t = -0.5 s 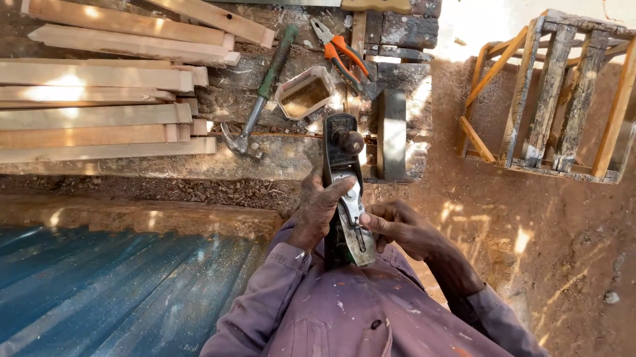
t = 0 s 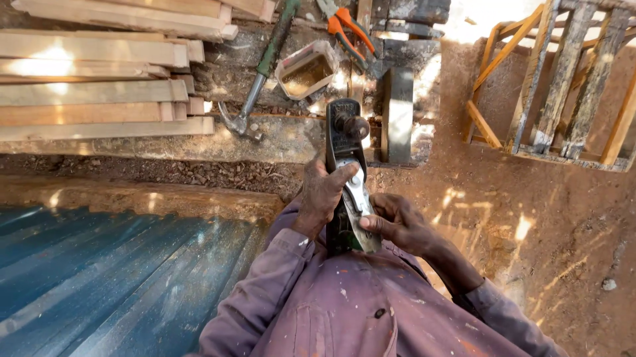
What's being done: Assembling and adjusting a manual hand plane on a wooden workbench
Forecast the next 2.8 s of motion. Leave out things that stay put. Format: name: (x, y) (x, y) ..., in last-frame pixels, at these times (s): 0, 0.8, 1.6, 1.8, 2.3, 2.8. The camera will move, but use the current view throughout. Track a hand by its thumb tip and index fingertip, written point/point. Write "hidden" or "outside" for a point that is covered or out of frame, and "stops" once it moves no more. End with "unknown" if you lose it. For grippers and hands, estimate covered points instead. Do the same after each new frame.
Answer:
metal hand plane: (347, 178) (387, 160) (386, 179) (384, 184) (413, 175) (370, 152)
left hand: (358, 164)/(349, 153) (383, 133)/(369, 109) (437, 161)/(408, 128) (420, 163)/(398, 126) (403, 121)/(401, 142) (277, 91)/(277, 97)
right hand: (360, 220)/(367, 222) (417, 156)/(385, 172) (404, 176)/(377, 168) (407, 179)/(378, 176) (443, 176)/(422, 188) (388, 149)/(390, 173)

